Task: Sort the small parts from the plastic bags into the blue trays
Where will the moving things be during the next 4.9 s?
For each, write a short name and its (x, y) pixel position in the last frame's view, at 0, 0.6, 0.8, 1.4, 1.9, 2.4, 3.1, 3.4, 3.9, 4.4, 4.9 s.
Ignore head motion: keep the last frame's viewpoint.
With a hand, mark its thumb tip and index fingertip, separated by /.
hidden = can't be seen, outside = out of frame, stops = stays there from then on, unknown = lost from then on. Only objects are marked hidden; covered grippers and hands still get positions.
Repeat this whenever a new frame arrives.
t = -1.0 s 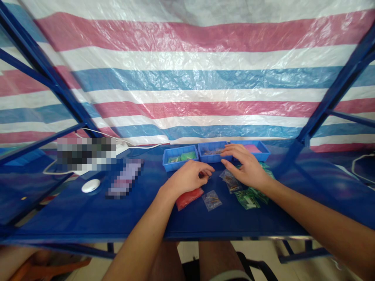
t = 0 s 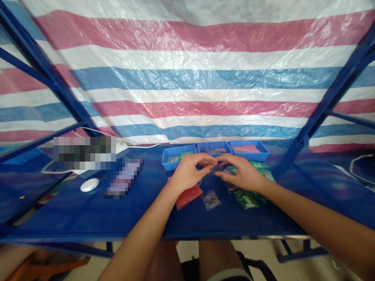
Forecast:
clear bag of small metal parts: (215, 168) (216, 165) (217, 165) (217, 166) (219, 161) (219, 160) (219, 160) (219, 160) (217, 159) (217, 158) (219, 151)
left hand: (211, 168)/(218, 164) (217, 168)/(214, 156) (218, 168)/(216, 156) (216, 171)/(217, 157) (218, 166)/(217, 158) (216, 165)/(219, 161) (217, 163)/(218, 162) (216, 164)/(220, 160) (217, 163)/(214, 151) (215, 159)/(210, 151) (209, 156)/(206, 146)
right hand: (218, 174)/(214, 163) (218, 169)/(219, 160) (218, 170)/(217, 161) (219, 171)/(215, 162) (221, 162)/(223, 157) (224, 160)/(219, 156) (222, 163)/(222, 160) (225, 159)/(220, 154) (221, 161)/(223, 166) (224, 156)/(222, 152) (226, 152)/(223, 149)

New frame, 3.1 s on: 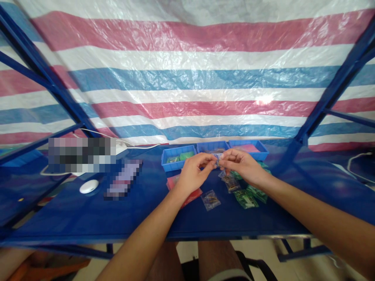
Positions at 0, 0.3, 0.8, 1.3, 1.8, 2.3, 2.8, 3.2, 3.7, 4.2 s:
clear bag of small metal parts: (218, 160) (218, 160) (216, 159) (216, 158) (218, 151) (218, 151) (218, 151) hidden hidden hidden
pile of green and clear parts bags: (245, 190) (245, 190) (245, 190) (245, 190) (245, 190) (245, 190) (237, 180) (230, 179) (220, 177) (220, 177)
left hand: (216, 163)/(217, 162) (216, 164)/(219, 159) (216, 162)/(213, 151) (214, 159)/(209, 151) (208, 156)/(205, 146) (210, 159)/(209, 149) (211, 160)/(212, 151) (209, 160)/(211, 152) (219, 168)/(220, 157) (212, 162)/(211, 156)
right hand: (221, 163)/(221, 160) (224, 159)/(219, 153) (220, 161)/(222, 166) (223, 156)/(221, 152) (225, 152)/(222, 148) (242, 161)/(236, 151) (243, 203)/(235, 178) unknown

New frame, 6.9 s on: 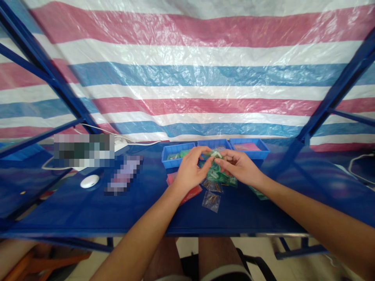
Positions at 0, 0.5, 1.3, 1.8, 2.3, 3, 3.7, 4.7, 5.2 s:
pile of green and clear parts bags: (221, 175) (221, 175) (221, 175) (216, 171) (215, 170) (234, 180) stops
small green parts bag: (216, 155) (218, 157) (173, 152) hidden hidden hidden hidden hidden hidden
small green parts bag: hidden hidden hidden hidden (218, 169) (216, 161) (217, 155) (215, 155) (216, 163)
left hand: (213, 159)/(212, 152) (215, 162)/(219, 156) (175, 152)/(176, 149) (180, 148)/(181, 148) (199, 155)/(202, 155) (216, 164)/(216, 150) (214, 160)/(212, 148) (212, 157)/(210, 151) (216, 167)/(222, 156)
right hand: (217, 161)/(217, 161) (223, 150)/(233, 167) (222, 152)/(220, 161) (213, 177)/(209, 170) (214, 179)/(209, 166) (219, 160)/(222, 155) (217, 162)/(216, 156) (221, 156)/(219, 158) (221, 157)/(225, 161)

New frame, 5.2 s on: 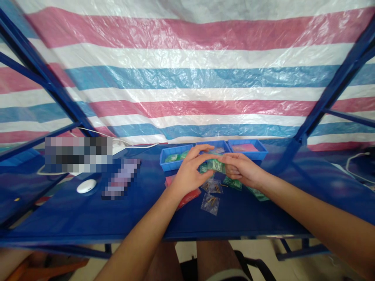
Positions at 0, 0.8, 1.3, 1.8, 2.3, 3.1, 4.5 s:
small green parts bag: (214, 165) (175, 150) (173, 154) (171, 158) stops
small green parts bag: (203, 169) (203, 169) (203, 169) (204, 172) (209, 162) (212, 157) (214, 162)
left hand: (214, 169)/(220, 157) (174, 148)/(175, 143) (173, 150)/(173, 150) (203, 160)/(206, 160) (210, 165)/(210, 154) (213, 164)/(211, 154) (218, 171)/(219, 161)
right hand: (219, 159)/(224, 163) (219, 158)/(216, 160) (213, 184)/(207, 183) (214, 181)/(204, 178) (215, 165)/(212, 162) (215, 168)/(215, 158) (219, 159)/(218, 154)

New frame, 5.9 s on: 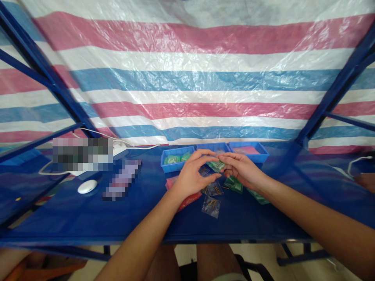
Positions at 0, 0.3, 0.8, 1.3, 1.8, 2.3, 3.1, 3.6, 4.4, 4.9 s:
small green parts bag: (216, 165) (217, 162) (216, 160) (215, 157) (213, 153) (211, 155) (177, 155) (175, 156) (173, 158) (173, 158)
clear bag of thin metal parts: hidden hidden hidden hidden hidden hidden (213, 188) (212, 186) (211, 165) (213, 164)
clear bag of brass pins: (211, 207) (211, 207) (211, 207) (211, 207) (211, 207) (211, 207) (211, 207) (209, 199) stops
left hand: (219, 175)/(221, 162) (215, 168)/(219, 162) (219, 170)/(217, 151) (213, 164)/(216, 158) (215, 165)/(211, 148) (206, 160)/(207, 151) (180, 152)/(181, 146) (188, 155)/(191, 152) (209, 166)/(211, 158) (212, 169)/(213, 156)
right hand: (221, 158)/(217, 158) (224, 151)/(217, 158) (221, 158)/(231, 166) (222, 153)/(221, 157) (219, 159)/(219, 150) (222, 154)/(215, 158) (218, 177)/(216, 168) (217, 197)/(210, 185) (216, 167)/(213, 163) (216, 167)/(215, 160)

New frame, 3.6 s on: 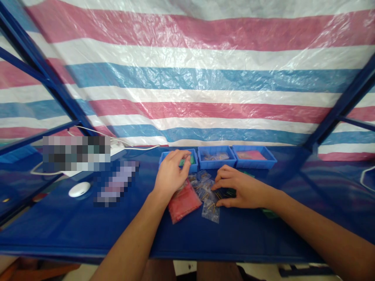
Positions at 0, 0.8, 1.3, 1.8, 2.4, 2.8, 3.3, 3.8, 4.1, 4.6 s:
clear bag of thin metal parts: (214, 195) (214, 172) (216, 170) (217, 168) (218, 168) (218, 167) (217, 165) (218, 165) (204, 155) (214, 154)
left hand: (189, 159)/(192, 156) (212, 173)/(214, 164) (214, 176)/(217, 161) (214, 172)/(218, 169) (221, 181)/(221, 166) (216, 172)/(217, 170) (216, 172)/(214, 159) (214, 170)/(218, 167) (199, 158)/(195, 148) (207, 164)/(205, 152)
right hand: (220, 208)/(212, 194) (220, 174)/(216, 169) (219, 174)/(218, 166) (221, 169)/(219, 168) (222, 167)/(227, 173) (222, 164)/(220, 173) (220, 170)/(221, 166) (224, 165)/(221, 165) (226, 161)/(221, 159) (225, 163)/(219, 154)

